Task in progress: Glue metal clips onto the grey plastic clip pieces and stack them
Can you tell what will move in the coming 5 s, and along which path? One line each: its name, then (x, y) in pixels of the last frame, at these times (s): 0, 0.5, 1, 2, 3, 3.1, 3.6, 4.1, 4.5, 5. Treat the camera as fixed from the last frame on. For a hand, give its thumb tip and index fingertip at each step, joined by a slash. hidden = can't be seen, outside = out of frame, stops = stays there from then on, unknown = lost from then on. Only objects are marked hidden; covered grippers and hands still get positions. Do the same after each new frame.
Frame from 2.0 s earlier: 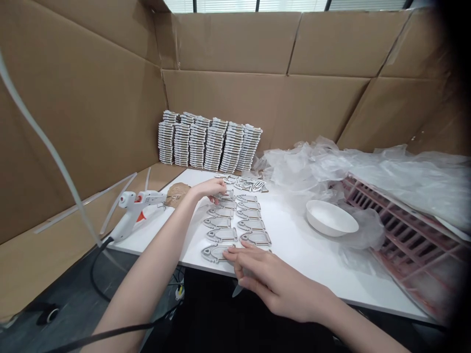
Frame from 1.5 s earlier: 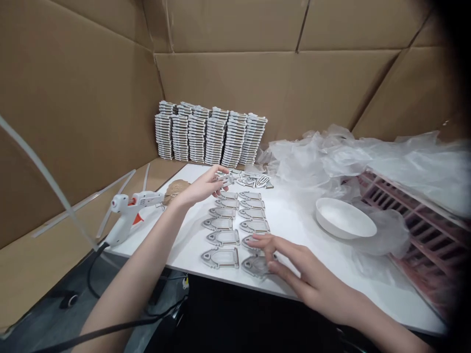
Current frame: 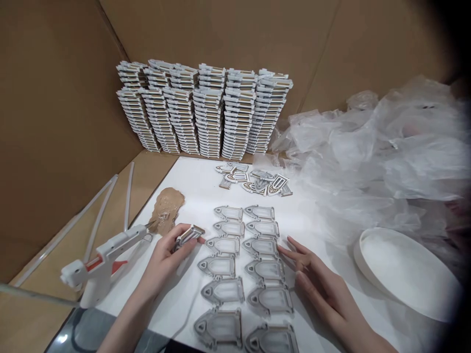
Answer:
small stack of grey fish-shaped pieces: (189, 235) (193, 236) (203, 241) (202, 351) (191, 352) (189, 349) (161, 346) (171, 277) (185, 269) (186, 269)
grey fish-shaped piece: (219, 329) (219, 329) (219, 329) (225, 330) (211, 337) (207, 335) (214, 329) (212, 337) stops
grey fish-shaped piece: (271, 341) (271, 341) (271, 341) (271, 341) outside outside outside outside stops
left hand: (197, 239)/(200, 234) (198, 238)/(204, 228) (209, 244)/(215, 239) outside outside outside/(212, 350) (174, 352)/(187, 345) (176, 273)/(178, 261) (190, 263)/(192, 254) (192, 263)/(195, 255)
right hand: (297, 276)/(288, 269) (296, 269)/(294, 275) (295, 269)/(293, 275) (300, 273)/(301, 277) outside outside outside outside outside (314, 352)/(302, 343)

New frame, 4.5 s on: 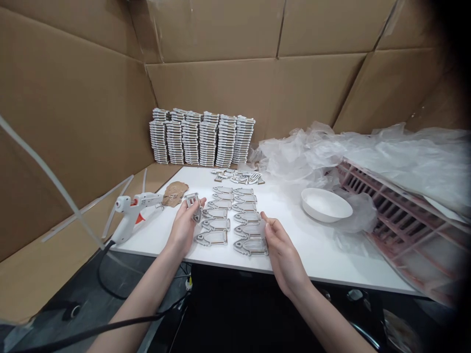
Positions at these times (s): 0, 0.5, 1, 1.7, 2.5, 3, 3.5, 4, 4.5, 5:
small stack of grey fish-shaped pieces: (194, 206) (195, 206) (200, 201) (201, 202) (208, 234) (213, 223) (206, 223) (204, 235) (210, 212) (213, 210)
grey fish-shaped piece: (213, 237) (213, 237) (213, 237) (213, 237) (216, 245) (217, 246) (217, 246) (219, 245) (214, 244) (214, 244)
left hand: (198, 200)/(200, 197) (200, 200)/(202, 197) (205, 196)/(207, 196) (207, 196)/(209, 195) (213, 239)/(218, 245) (219, 228)/(214, 233) (214, 228)/(217, 231) (210, 239)/(217, 249) (217, 216)/(218, 219) (220, 211)/(228, 210)
right hand: (267, 222)/(261, 230) (268, 216)/(265, 226) (260, 208)/(259, 218) (260, 208)/(259, 217) (268, 211)/(267, 219) (267, 211)/(266, 220) (266, 212)/(265, 220) stops

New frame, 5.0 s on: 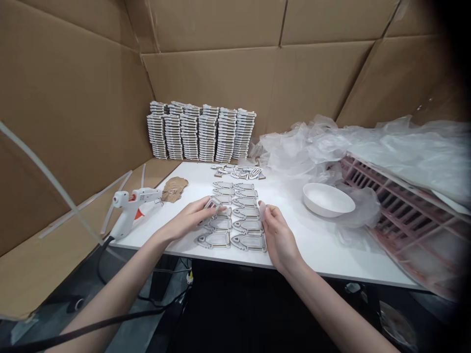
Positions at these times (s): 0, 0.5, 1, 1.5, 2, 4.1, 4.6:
small stack of grey fish-shaped pieces: (213, 205) (213, 195) (217, 187) (218, 180) (213, 173) (199, 181) (229, 216)
left hand: (220, 206)/(229, 205) (217, 198)/(221, 202) (222, 190)/(219, 196) (222, 185)/(222, 188) (217, 177)/(213, 178) (207, 182)/(207, 182) (238, 217)/(242, 211)
right hand: (267, 204)/(264, 212) (262, 193)/(265, 200) (258, 185)/(261, 189) (255, 182)/(259, 185) (250, 181)/(256, 184) unknown

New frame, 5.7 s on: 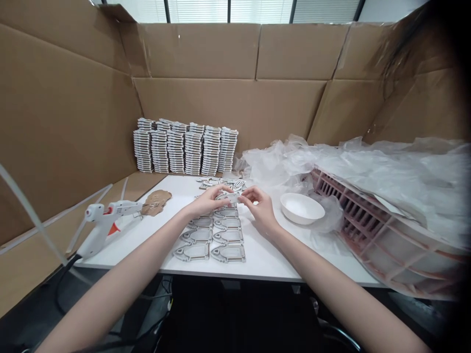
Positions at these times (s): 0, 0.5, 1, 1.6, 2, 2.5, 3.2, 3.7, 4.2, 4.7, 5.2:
right hand: (239, 196)/(244, 197) (238, 197)/(243, 201) (237, 199)/(245, 195) (238, 197)/(238, 200) (236, 202)/(238, 200) (237, 202)/(240, 201) (236, 203)/(237, 199) (239, 198)/(237, 201) (236, 202)/(237, 201) (235, 203)/(237, 201) (235, 208)/(232, 200)

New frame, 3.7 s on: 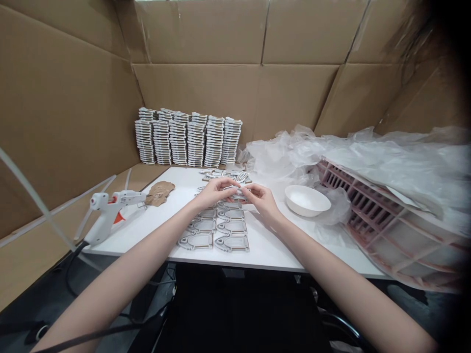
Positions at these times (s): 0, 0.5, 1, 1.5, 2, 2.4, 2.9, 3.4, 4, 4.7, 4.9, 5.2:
small stack of grey fish-shaped pieces: (224, 189) (224, 190) (225, 190) (222, 188) (213, 176) (212, 176) (207, 173) (205, 177) (210, 165) (212, 168) (215, 175) (219, 183)
grey fish-shaped piece: (235, 191) (236, 193) (236, 193) (237, 193) (252, 191) (248, 190) hidden hidden (248, 188) stops
thin fish-shaped outline piece: hidden hidden hidden hidden hidden hidden (230, 173) (226, 175) (300, 185) (304, 188) (292, 181) (245, 180)
left hand: (240, 190)/(242, 188) (241, 192)/(243, 189) (239, 194)/(242, 189) (237, 191)/(235, 185) (219, 170)/(219, 170) (218, 169)/(219, 169) (212, 167)/(213, 167) (211, 167)/(213, 171) (217, 167)/(209, 151) (220, 169)/(217, 158) (225, 176)/(226, 163) (229, 185)/(235, 177)
right hand: (242, 189)/(241, 192) (239, 193)/(240, 192) (239, 194)/(240, 192) (238, 199)/(235, 191) (258, 195)/(254, 193) (258, 193)/(250, 194) (231, 180)/(229, 176) (229, 169)/(229, 171) (294, 188)/(293, 187) (302, 187)/(304, 189) (286, 178)/(287, 178) (250, 181)/(247, 179)

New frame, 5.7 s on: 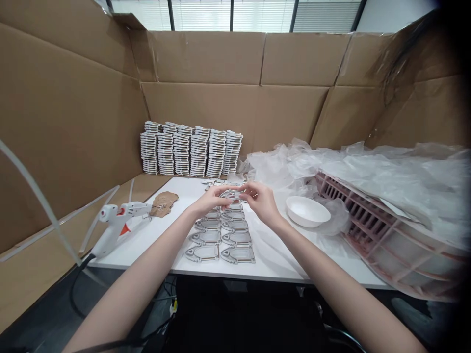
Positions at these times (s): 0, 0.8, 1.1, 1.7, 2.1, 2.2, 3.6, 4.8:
small stack of grey fish-shaped pieces: (224, 195) (223, 195) (223, 194) (223, 193) (222, 192) (223, 192) (218, 184) (211, 185)
thin fish-shaped outline piece: (237, 193) (234, 193) (234, 193) (232, 195) (234, 193) (235, 192) (251, 206) hidden
left hand: (235, 202)/(242, 190) (236, 198)/(235, 191) (236, 197)/(237, 191) (235, 192)/(237, 190) (233, 192)/(236, 188) (234, 192)/(236, 189) (223, 177)/(222, 177) (219, 185)/(218, 180)
right hand: (242, 196)/(240, 194) (246, 194)/(239, 196) (240, 196)/(235, 200) (236, 197)/(229, 200) (236, 199)/(237, 188) (236, 200)/(238, 189) (259, 209)/(255, 210) (229, 188)/(231, 186)

